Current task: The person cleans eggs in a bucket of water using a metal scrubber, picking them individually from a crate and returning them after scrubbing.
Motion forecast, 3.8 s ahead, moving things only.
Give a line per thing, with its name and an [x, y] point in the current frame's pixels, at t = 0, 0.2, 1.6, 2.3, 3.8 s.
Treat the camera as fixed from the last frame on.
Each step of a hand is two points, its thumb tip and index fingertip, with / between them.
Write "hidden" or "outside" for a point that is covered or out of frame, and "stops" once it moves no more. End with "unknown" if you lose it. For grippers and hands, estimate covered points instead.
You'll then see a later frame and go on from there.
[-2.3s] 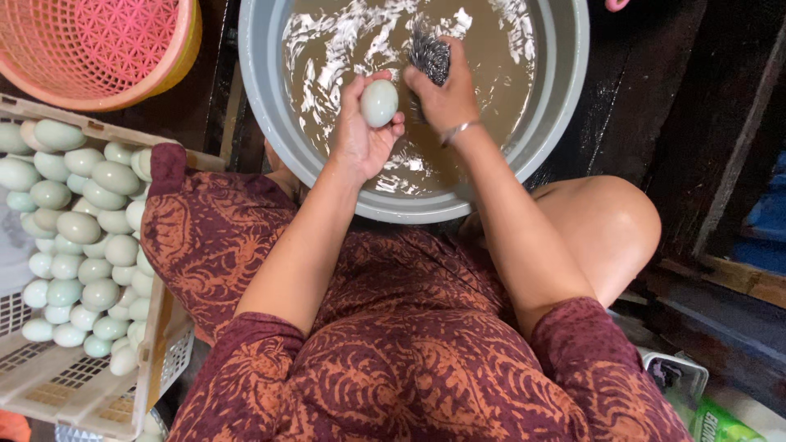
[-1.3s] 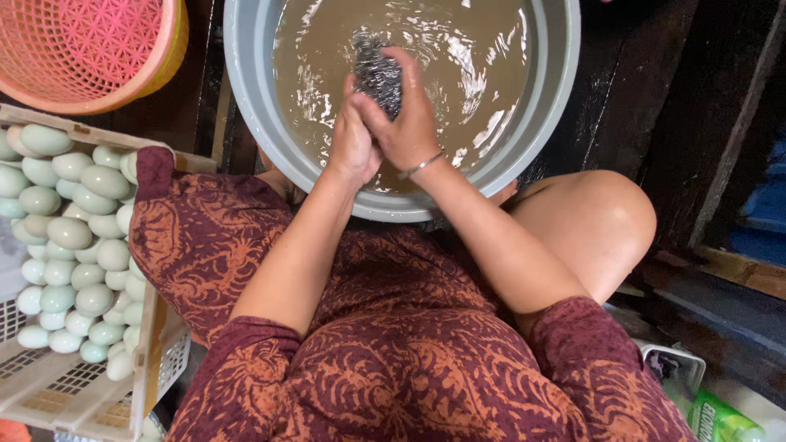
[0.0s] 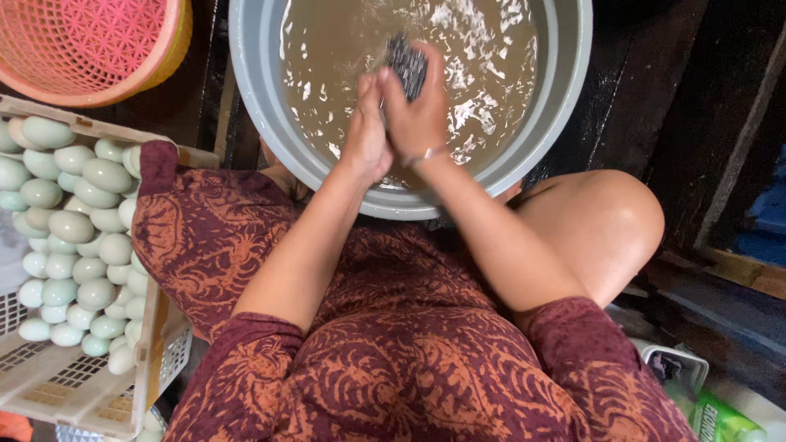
steel wool scrubber: [405, 66] [418, 60] [402, 75] [399, 61] [436, 93]
left hand: [376, 72]/[392, 83] [370, 78]/[376, 76] [376, 74]/[382, 87] [371, 84]/[362, 72] [379, 85]/[387, 73]
right hand: [386, 73]/[404, 47] [386, 65]/[408, 41] [389, 68]/[409, 43] [373, 85]/[392, 42] [428, 108]/[441, 82]

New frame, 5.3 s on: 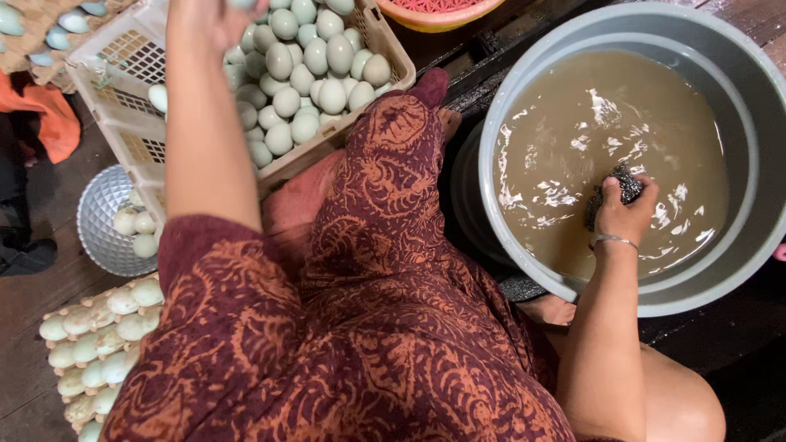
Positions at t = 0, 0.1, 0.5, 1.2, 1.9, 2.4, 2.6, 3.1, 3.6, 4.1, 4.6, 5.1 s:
steel wool scrubber: [618, 192] [614, 191] [605, 192] [588, 244] [584, 211] [581, 184] [618, 178] [674, 178] [693, 168] [625, 202] [670, 188] [688, 186]
pale blue-green egg: hidden [225, 23] [189, 96] hidden hidden hidden hidden hidden hidden hidden hidden hidden
pale blue-green egg: hidden hidden hidden hidden hidden [571, 149] [596, 168] [625, 201] [621, 190] [623, 165] [625, 188] [627, 209]
right hand: [613, 180]/[632, 177] [609, 181]/[628, 178] [600, 181]/[620, 176] [573, 250]/[593, 242] [549, 212]/[573, 180] [570, 188]/[582, 180] [620, 182]/[640, 169] [661, 174]/[683, 170] [677, 160]/[719, 154] [610, 207]/[622, 195] [668, 174]/[691, 179] [670, 178]/[696, 182]

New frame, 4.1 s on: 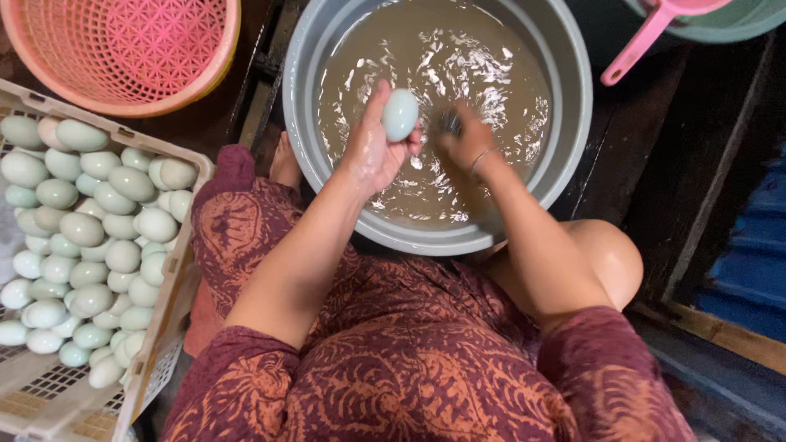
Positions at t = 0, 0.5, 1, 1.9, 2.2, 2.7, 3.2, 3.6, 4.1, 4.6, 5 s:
steel wool scrubber: [452, 123] [451, 104] [463, 91] [447, 112] [448, 107] [457, 97] [455, 98] [454, 107] [460, 98] [417, 131] [428, 121]
pale blue-green egg: [399, 114] [417, 130] [434, 144] [409, 132] [417, 151] [423, 151] [423, 155] [427, 145] [428, 147] [415, 148] [405, 149]
left hand: [386, 83]/[408, 101] [417, 109]/[427, 119] [424, 117]/[435, 119] [397, 108]/[416, 119] [411, 122]/[424, 126] [416, 121]/[425, 123] [423, 121]/[420, 114] [415, 115]/[440, 125] [419, 123]/[425, 132] [402, 121]/[411, 120] [408, 121]/[417, 126]
right hand: [444, 135]/[446, 118] [436, 97]/[463, 84] [444, 96]/[468, 84] [430, 110]/[459, 89] [427, 106]/[454, 92] [432, 106]/[460, 87] [429, 109]/[457, 86] [440, 121]/[462, 97] [439, 101]/[461, 95] [418, 134]/[444, 115] [419, 126]/[439, 112]

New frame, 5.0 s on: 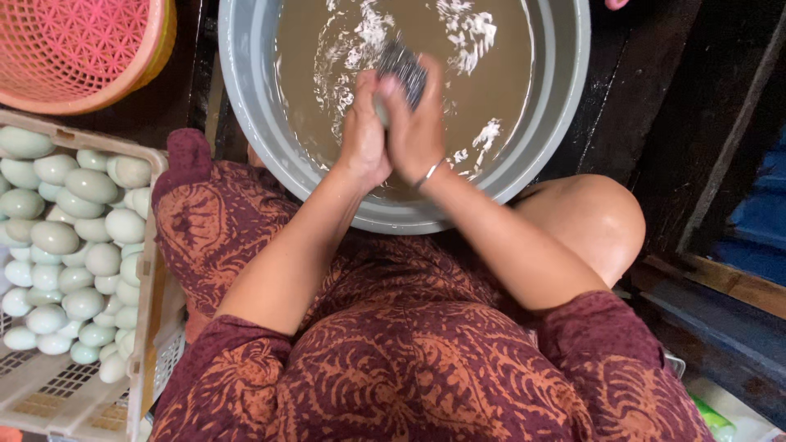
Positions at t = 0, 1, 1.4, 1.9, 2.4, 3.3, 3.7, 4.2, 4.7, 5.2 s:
steel wool scrubber: [402, 74] [400, 81] [404, 62] [400, 71] [430, 56] [412, 55] [420, 50] [406, 66] [433, 39] [411, 68]
pale blue-green egg: [381, 110] [391, 108] [395, 108] [389, 113] [380, 89] [386, 100] [384, 91] [383, 103] [389, 98] [391, 100]
left hand: [379, 76]/[391, 81] [370, 77]/[384, 77] [374, 77]/[383, 91] [372, 86]/[387, 87] [364, 54]/[368, 70] [373, 70]/[376, 79] [376, 61]/[373, 68] [375, 66]/[386, 58] [380, 68]/[389, 77] [377, 71]/[387, 73]
right hand: [390, 83]/[414, 60] [398, 77]/[396, 56] [407, 64]/[403, 55] [400, 71]/[402, 57] [413, 73]/[427, 39] [389, 60]/[413, 39] [402, 73]/[431, 32] [385, 65]/[408, 41] [411, 59]/[430, 28] [393, 53]/[413, 33]

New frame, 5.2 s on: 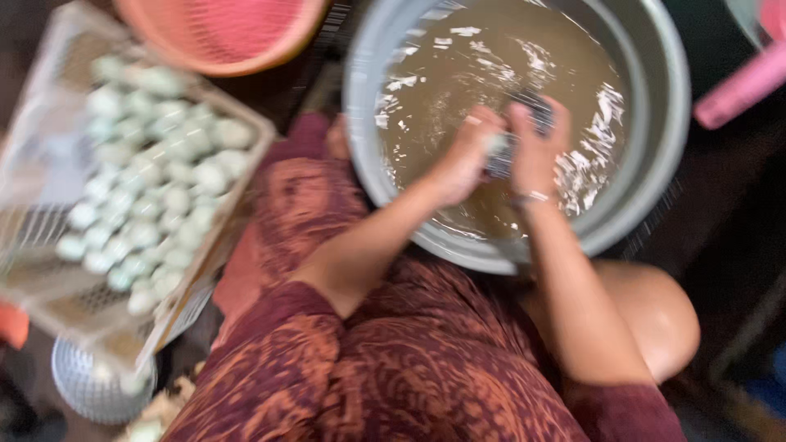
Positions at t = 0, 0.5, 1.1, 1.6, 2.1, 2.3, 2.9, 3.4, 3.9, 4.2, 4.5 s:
steel wool scrubber: [523, 123] [526, 126] [525, 138] [540, 107] [540, 111] [522, 127] [541, 109] [534, 120] [514, 123] [510, 127] [523, 122]
pale blue-green egg: [495, 144] [495, 141] [496, 137] [500, 147] [496, 147] [499, 149] [506, 153] [496, 150] [498, 144] [479, 132] [490, 147]
left hand: [494, 117]/[499, 121] [501, 110]/[515, 111] [488, 104]/[506, 120] [502, 117]/[512, 124] [500, 120]/[511, 119] [501, 116]/[521, 116] [512, 129]/[513, 137] [505, 121]/[507, 117] [503, 114]/[495, 118] [470, 103]/[493, 109] [488, 119]/[499, 128]
right hand: [513, 106]/[536, 95] [506, 123]/[537, 105] [513, 142]/[536, 119] [527, 104]/[546, 92] [520, 110]/[543, 99] [521, 114]/[550, 97] [519, 121]/[546, 101] [516, 118]/[536, 100] [505, 131]/[518, 113] [498, 131]/[511, 110] [511, 115]/[527, 105]

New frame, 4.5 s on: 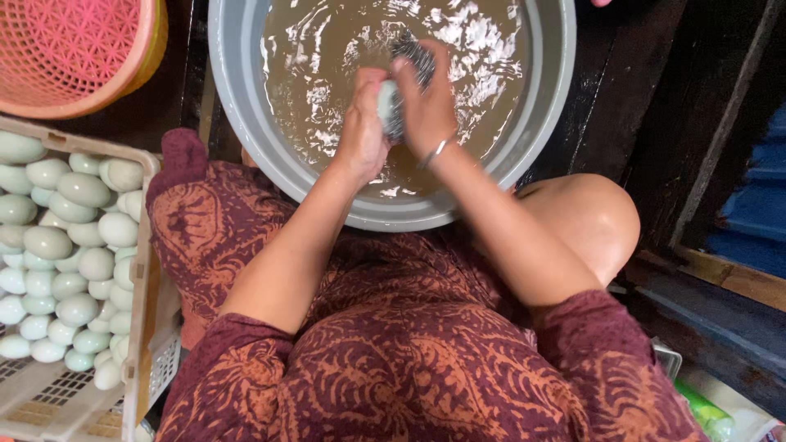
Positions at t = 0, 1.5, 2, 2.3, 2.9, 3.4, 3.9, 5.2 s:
steel wool scrubber: [411, 68] [409, 95] [417, 134] [420, 132] [438, 141] [462, 78] hidden [399, 79]
pale blue-green egg: [388, 106] hidden hidden hidden [29, 320] hidden hidden hidden
left hand: [374, 76]/[390, 82] [368, 85]/[376, 57] unknown
right hand: [396, 64]/[411, 48] [396, 109]/[408, 78] [405, 155]/[416, 122] [412, 155]/[423, 127] [429, 161]/[440, 136] [457, 96]/[457, 28] [410, 131]/[413, 119] [378, 81]/[396, 57]

